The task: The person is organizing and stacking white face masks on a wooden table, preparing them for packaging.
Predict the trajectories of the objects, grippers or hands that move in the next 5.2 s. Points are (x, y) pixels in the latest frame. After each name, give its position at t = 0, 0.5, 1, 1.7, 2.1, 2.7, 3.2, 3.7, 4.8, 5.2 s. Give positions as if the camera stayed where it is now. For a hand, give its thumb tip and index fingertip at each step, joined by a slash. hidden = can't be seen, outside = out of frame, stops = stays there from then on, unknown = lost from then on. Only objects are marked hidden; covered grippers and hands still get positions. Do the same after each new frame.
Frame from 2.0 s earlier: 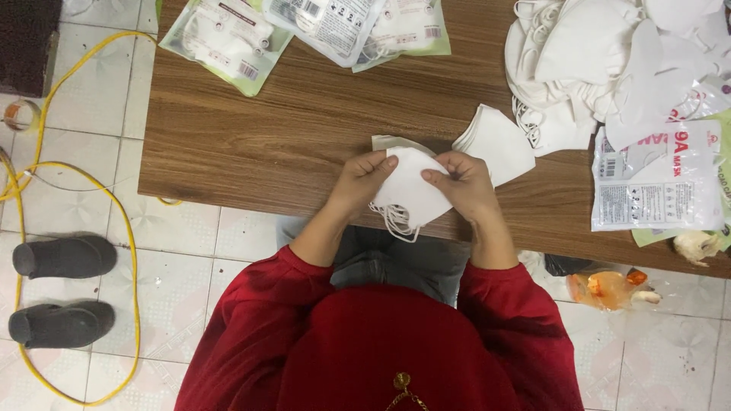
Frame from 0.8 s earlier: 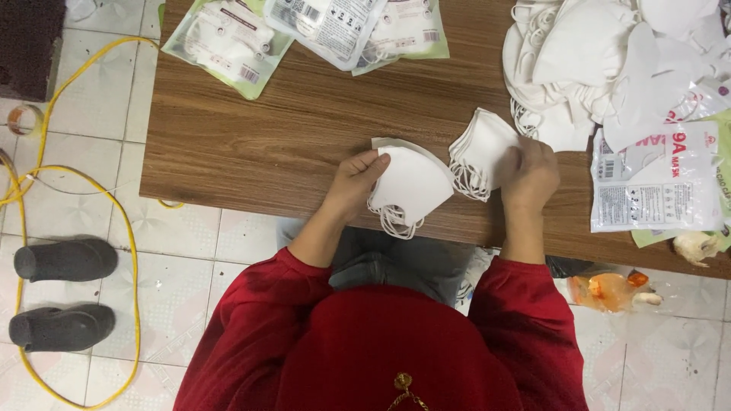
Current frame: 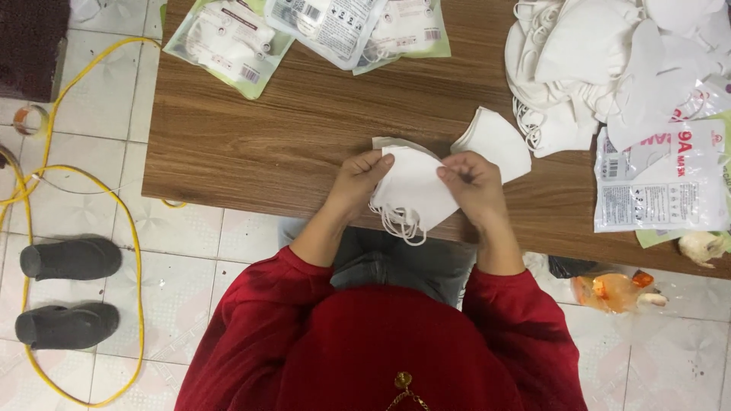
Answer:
white face mask: (496, 143) (496, 143) (487, 143) (413, 185) (408, 187) hidden hidden hidden hidden hidden
white face mask: hidden hidden hidden (493, 142) (493, 142) (485, 144) (451, 179) (410, 190) hidden hidden
white face mask: hidden hidden hidden hidden hidden hidden (490, 137) (490, 137) (497, 144) (423, 187)
right hand: (440, 173)/(443, 165) (497, 145)/(505, 139) (502, 150)/(525, 131) (433, 173)/(441, 166) (433, 171)/(437, 162) (495, 155)/(518, 136) (470, 172)/(479, 162) (427, 182)/(433, 174) (528, 145)/(536, 144) (452, 176)/(459, 170)

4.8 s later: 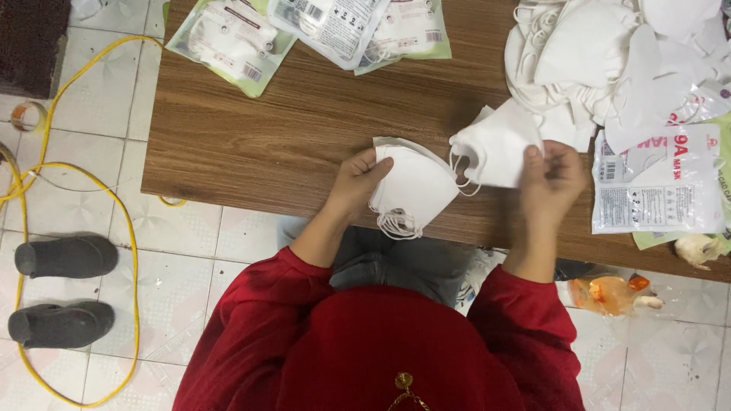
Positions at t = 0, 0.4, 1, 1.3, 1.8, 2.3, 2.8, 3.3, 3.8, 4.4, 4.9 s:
stack of white face masks: (412, 188) (408, 192) (413, 188) (413, 188) (413, 187) (403, 186) (410, 189) (416, 190) (413, 187) (412, 191) (347, 168)
white face mask: (500, 145) (426, 187) hidden hidden hidden hidden hidden hidden hidden hidden hidden
white face mask: hidden (492, 140) (486, 141) (485, 141) (484, 142) (444, 187) (418, 188) hidden hidden hidden hidden
white face mask: hidden hidden hidden hidden hidden (490, 140) (490, 140) (485, 142) (491, 159) (416, 198) hidden
left hand: (390, 160)/(395, 157) (393, 161)/(396, 156) (391, 162)/(394, 155) (390, 162)/(393, 155) (391, 161)/(393, 155) (387, 160)/(389, 155) (392, 165)/(391, 157) (394, 164)/(391, 135) (394, 171)/(400, 162) (397, 165)/(399, 164) (334, 141)/(339, 140)
right hand: (530, 147)/(539, 147) (454, 177)/(462, 171) (497, 155)/(518, 137) (491, 160)/(522, 137) (493, 158)/(508, 151) (455, 190)/(468, 150) (429, 186)/(442, 156) (493, 158)/(519, 146) (511, 160)/(525, 146) (431, 196)/(443, 167) (404, 186)/(433, 146)

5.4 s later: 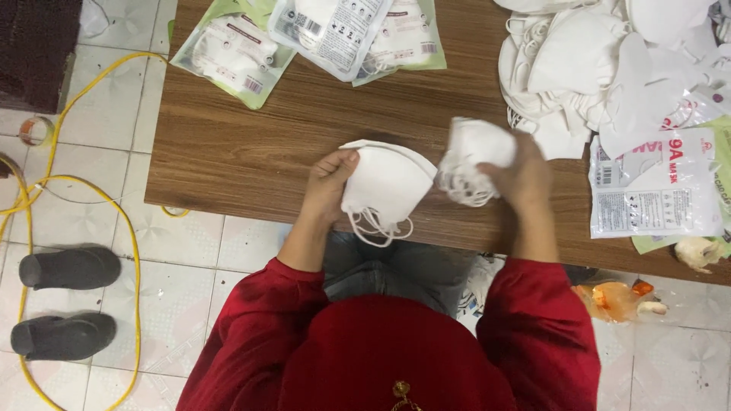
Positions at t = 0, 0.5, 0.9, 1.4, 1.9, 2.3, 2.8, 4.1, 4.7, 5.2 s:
stack of white face masks: (386, 186) (404, 193) (406, 196) (394, 186) (405, 184) (400, 181) (404, 204) (405, 180) (402, 167) (402, 168)
smaller stack of white face masks: (476, 159) (509, 153) stops
white face mask: (481, 150) (514, 147) (426, 191) hidden hidden hidden hidden hidden hidden hidden
left hand: (352, 155)/(356, 157) (381, 166)/(386, 166) (385, 164)/(391, 168) (368, 160)/(369, 161) (357, 152)/(382, 152) (352, 161)/(379, 148) (350, 153)/(353, 156) (395, 146)/(397, 146) (384, 130)/(395, 144) (388, 131)/(397, 141)
right hand: (477, 169)/(510, 135) (537, 151)/(543, 147) (442, 177)/(446, 173) (441, 200)/(429, 170) (418, 197)/(425, 182) (404, 202)/(421, 183) (415, 201)/(420, 187) (405, 185)/(415, 170) (430, 177)/(440, 150) (412, 181)/(426, 157)

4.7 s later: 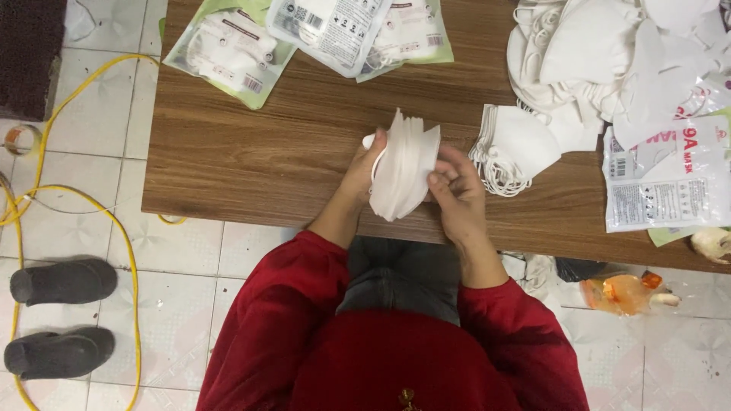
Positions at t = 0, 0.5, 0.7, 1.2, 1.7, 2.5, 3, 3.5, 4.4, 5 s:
right hand: (432, 176)/(441, 148) (414, 181)/(427, 155) (419, 180)/(431, 153) (412, 184)/(423, 160) (427, 173)/(454, 132) (423, 178)/(428, 159) (432, 172)/(459, 135) (420, 182)/(426, 158) (421, 181)/(427, 156) (416, 183)/(429, 150)

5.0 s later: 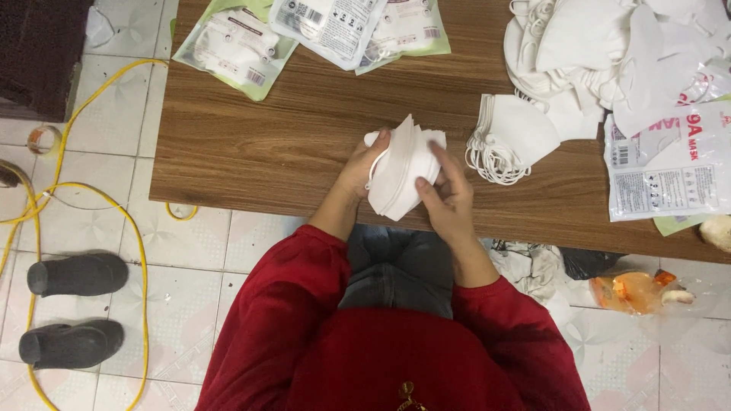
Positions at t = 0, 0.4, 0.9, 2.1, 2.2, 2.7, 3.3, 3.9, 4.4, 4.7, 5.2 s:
stack of white face masks: (404, 168) (405, 171) (405, 172) (399, 163) (400, 164) (398, 189) (349, 142) (352, 138) (356, 138) (354, 139) (319, 142)
plastic bag with red 9A MASK print: (668, 164) (668, 164) (668, 164) (668, 164) (668, 164) (668, 164) (667, 152) (633, 171) (613, 173) (611, 175) (621, 119)
left hand: (386, 132)/(391, 140) (391, 131)/(394, 138) (394, 134)/(397, 141) (389, 192)/(379, 159) (394, 194)/(376, 158) (377, 191)/(378, 176) (364, 162)/(363, 155) (363, 162)/(364, 155) (368, 162)/(364, 148) (366, 165)/(363, 149) (341, 163)/(316, 138)
right hand: (415, 178)/(427, 145) (410, 181)/(420, 153) (421, 175)/(428, 148) (403, 189)/(437, 139) (403, 182)/(437, 138) (410, 192)/(442, 141) (687, 173)/outside (661, 180)/(717, 166) (684, 182)/(698, 185) (627, 196)/(706, 186) (607, 151)/(635, 165)

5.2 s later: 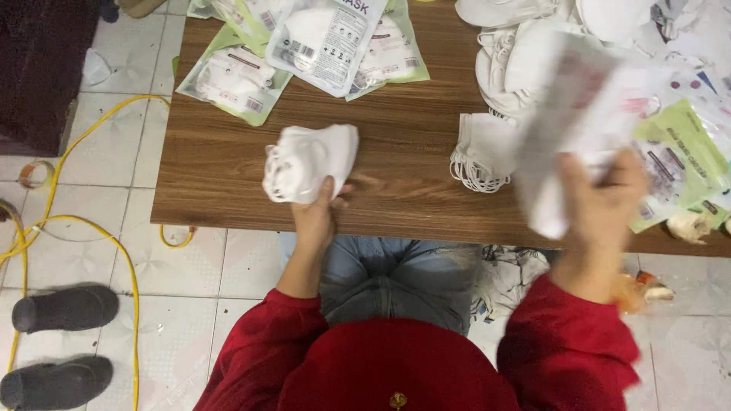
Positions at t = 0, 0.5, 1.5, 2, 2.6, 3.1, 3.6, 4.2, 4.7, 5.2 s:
stack of white face masks: (308, 163) (259, 169) (399, 172) (369, 170) (345, 164) (348, 190) (327, 184) (303, 166) (248, 58) (248, 61)
smaller stack of white face masks: (484, 150) (484, 150) (484, 150) (484, 150) (484, 150) (484, 150) (484, 150) (484, 150) (478, 150) (456, 167)
plastic bag with red 9A MASK print: (577, 131) (346, 155) (323, 150) (305, 164) (333, 169) (353, 209) (341, 196) (311, 171) (262, 67) (262, 71)
left hand: (329, 181)/(306, 160) (281, 172)/(293, 174) (378, 173)/(357, 160) (335, 169)/(332, 168) (375, 197)/(371, 188) (322, 187)/(304, 168) (326, 194)/(322, 193) (293, 175)/(287, 174) (261, 96)/(203, 85) (390, 174)/(386, 159)
right hand: (568, 160)/(593, 171) (356, 170)/(373, 160) (410, 174)/(401, 161) (379, 179)/(375, 161) (359, 189)/(363, 171) (378, 175)/(387, 155) (336, 202)/(337, 169) (362, 238)/(364, 208) (498, 148)/(512, 130) (460, 170)/(483, 141)

